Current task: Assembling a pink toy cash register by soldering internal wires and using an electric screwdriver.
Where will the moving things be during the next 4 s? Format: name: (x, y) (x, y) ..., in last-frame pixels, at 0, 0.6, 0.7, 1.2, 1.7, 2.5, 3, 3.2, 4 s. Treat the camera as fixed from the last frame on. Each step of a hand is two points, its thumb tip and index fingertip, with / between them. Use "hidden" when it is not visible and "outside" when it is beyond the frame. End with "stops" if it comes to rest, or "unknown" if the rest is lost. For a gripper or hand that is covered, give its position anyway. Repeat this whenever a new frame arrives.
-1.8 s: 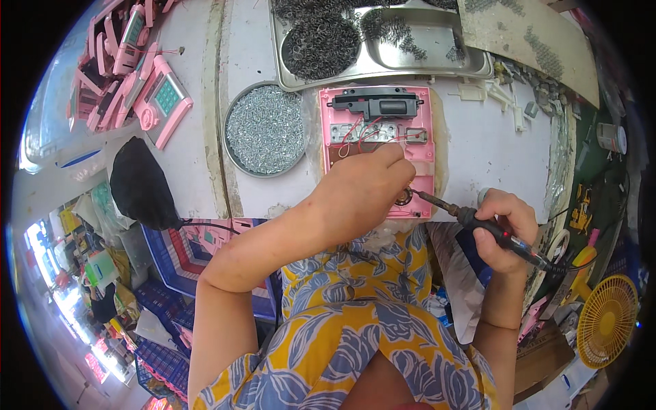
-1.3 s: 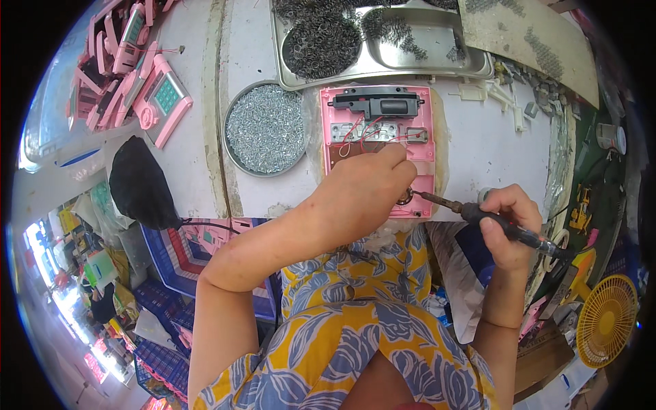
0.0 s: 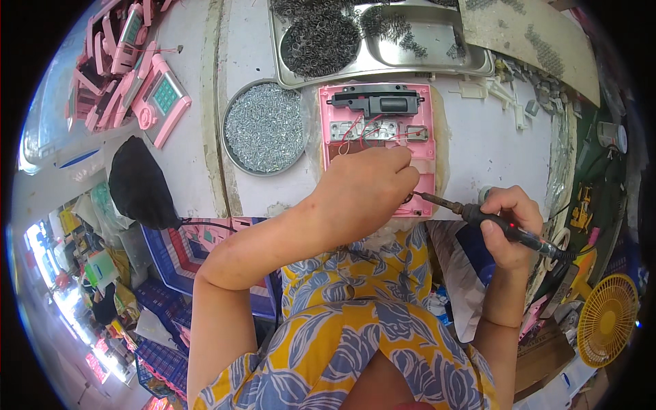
black soldering iron: (494, 223) (492, 226) (493, 227) (611, 240) (633, 260) hidden hidden (633, 272) (622, 214)
left hand: (397, 192)/(400, 185) (399, 192)/(401, 183) (399, 191)/(401, 183) (394, 190)/(391, 186) (389, 184)/(394, 183) stops
right hand: (482, 225)/(488, 207) (475, 224)/(484, 210) (476, 226)/(485, 211) (609, 228)/(606, 233) (631, 239)/(629, 242) (631, 248)/(629, 256) (641, 244)/(640, 237) (634, 252)/(630, 251) (627, 220)/(624, 204)

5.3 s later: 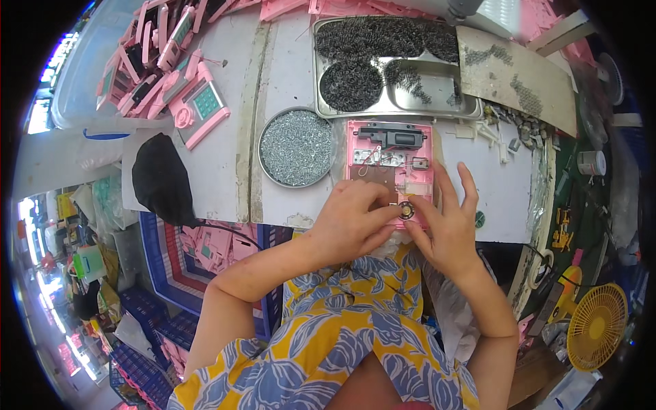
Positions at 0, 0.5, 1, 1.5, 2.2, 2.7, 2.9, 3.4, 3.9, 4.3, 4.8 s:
pink plastic back cover: hidden hidden hidden hidden hidden hidden hidden (590, 138) (405, 174) (385, 174) (390, 176)
left hand: (388, 228)/(398, 212) (398, 175)/(404, 164) (382, 178)/(392, 167) (393, 183)/(408, 165) (375, 224)/(406, 176) (362, 228)/(402, 190) (362, 231)/(405, 195) (377, 214)/(412, 172) (376, 209)/(356, 144) (362, 214)/(342, 162) (349, 214)/(345, 172)
right hand: (411, 224)/(416, 203) (438, 174)/(441, 168) (425, 167)/(436, 168) (438, 167)/(440, 170) (421, 168)/(430, 174) (521, 29)/(522, 22) (519, 25)/(522, 20) (614, 191)/(619, 164) (427, 214)/(449, 175) (410, 212)/(422, 165) (412, 212)/(419, 168)

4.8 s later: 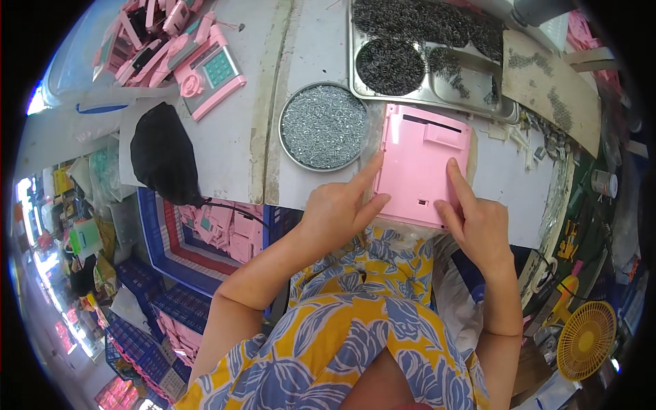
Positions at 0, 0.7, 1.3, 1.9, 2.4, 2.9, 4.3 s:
gray electric screwdriver: (540, 10) (569, 69) (560, 264) (535, 287) (564, 295) (561, 229) (578, 263)
left hand: (377, 202)/(376, 156) (321, 115)/(318, 112) (421, 212)/(424, 208) (436, 220)/(424, 217) (444, 232)/(448, 229) (326, 137)/(323, 125) (438, 221)/(436, 209)
right hand: (439, 206)/(452, 163) (549, 62)/(525, 15) (515, 281)/(541, 230) (476, 264)/(499, 251) (525, 311)/(545, 271) (518, 209)/(534, 190) (541, 278)/(553, 238)

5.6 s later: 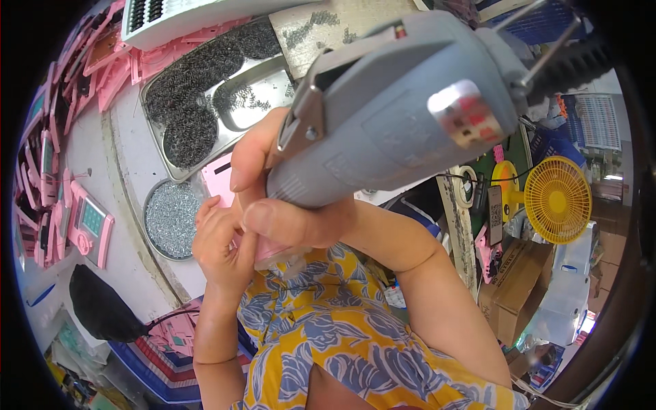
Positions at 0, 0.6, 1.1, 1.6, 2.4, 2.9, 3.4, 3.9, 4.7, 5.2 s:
gray electric screwdriver: (390, 118) (303, 128) (307, 124) (134, 147) (84, 268) (105, 258) (123, 234) (111, 280) (122, 324) (184, 334)
left hand: (254, 224)/(248, 216) (333, 368)/outside (332, 359)/(350, 326) (182, 219)/(177, 223) (231, 222)/(221, 218) (201, 218)/(190, 215) (190, 211)/(182, 212) (196, 211)/(190, 209) (247, 250)/(241, 246) (251, 255)/(253, 235)
right hand: (242, 215)/(235, 167) (360, 125)/(340, 83) (350, 114)/(328, 71) (175, 138)/(166, 115) (172, 246)/(171, 190) (176, 225)/(179, 190) (180, 222)/(187, 192) (188, 228)/(182, 192) (208, 295)/(206, 244) (241, 295)/(236, 277)

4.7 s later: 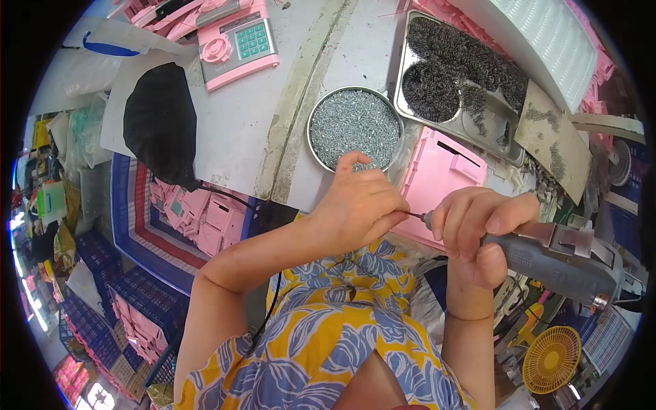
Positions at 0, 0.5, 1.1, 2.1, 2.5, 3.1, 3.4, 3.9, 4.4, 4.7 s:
pink plastic back cover: (441, 182) (441, 182) (443, 210) hidden hidden hidden hidden hidden hidden hidden
gray electric screwdriver: (538, 258) (500, 282) (595, 299) (596, 162) (568, 94) stops
pink toy front panel with electronics: (238, 46) (238, 46) (238, 46) (238, 43) (240, 35) (437, 196) (445, 196) stops
left hand: (399, 218)/(402, 212) (388, 221)/(409, 211) (493, 180)/(491, 169) (232, 89)/(205, 63) (255, 71)/(232, 49) (399, 245)/(409, 237) (405, 244)/(410, 237) (439, 231)/(450, 215) (397, 268)/(420, 262) (396, 265)/(418, 259)
right hand: (485, 264)/(497, 223) (418, 263)/(440, 249) (586, 347)/(604, 306) (568, 171)/(595, 151) (499, 213)/(520, 167) (463, 196)/(467, 210) (485, 195)/(485, 183) (492, 225)/(492, 213) (426, 264)/(436, 243) (424, 266)/(432, 240)

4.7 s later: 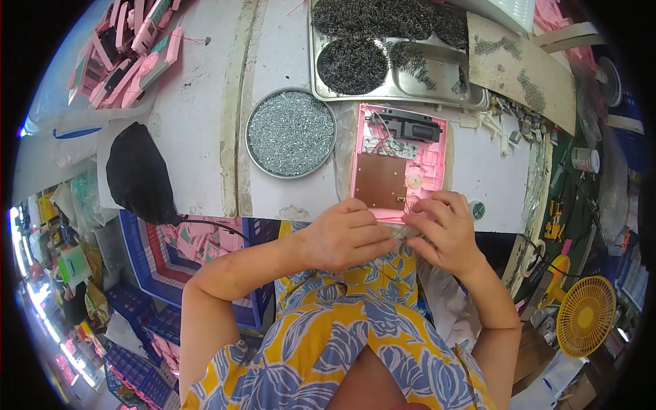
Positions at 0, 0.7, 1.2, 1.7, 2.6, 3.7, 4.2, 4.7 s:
small round speaker: hidden hidden hidden hidden (409, 204) (406, 204) (422, 233) (414, 209)
left hand: (372, 251)/(390, 240) (342, 273)/(343, 264) (357, 228)/(359, 218) (354, 238)/(351, 230) (351, 231)/(349, 223) (352, 233)/(350, 224) (405, 242)/(403, 221) (343, 254)/(331, 243)
right hand: (404, 245)/(404, 216) (359, 223)/(364, 212) (522, 44)/(522, 45) outside (413, 212)/(421, 204) (410, 216)/(415, 201) (427, 225)/(419, 223) (413, 217)/(422, 205)

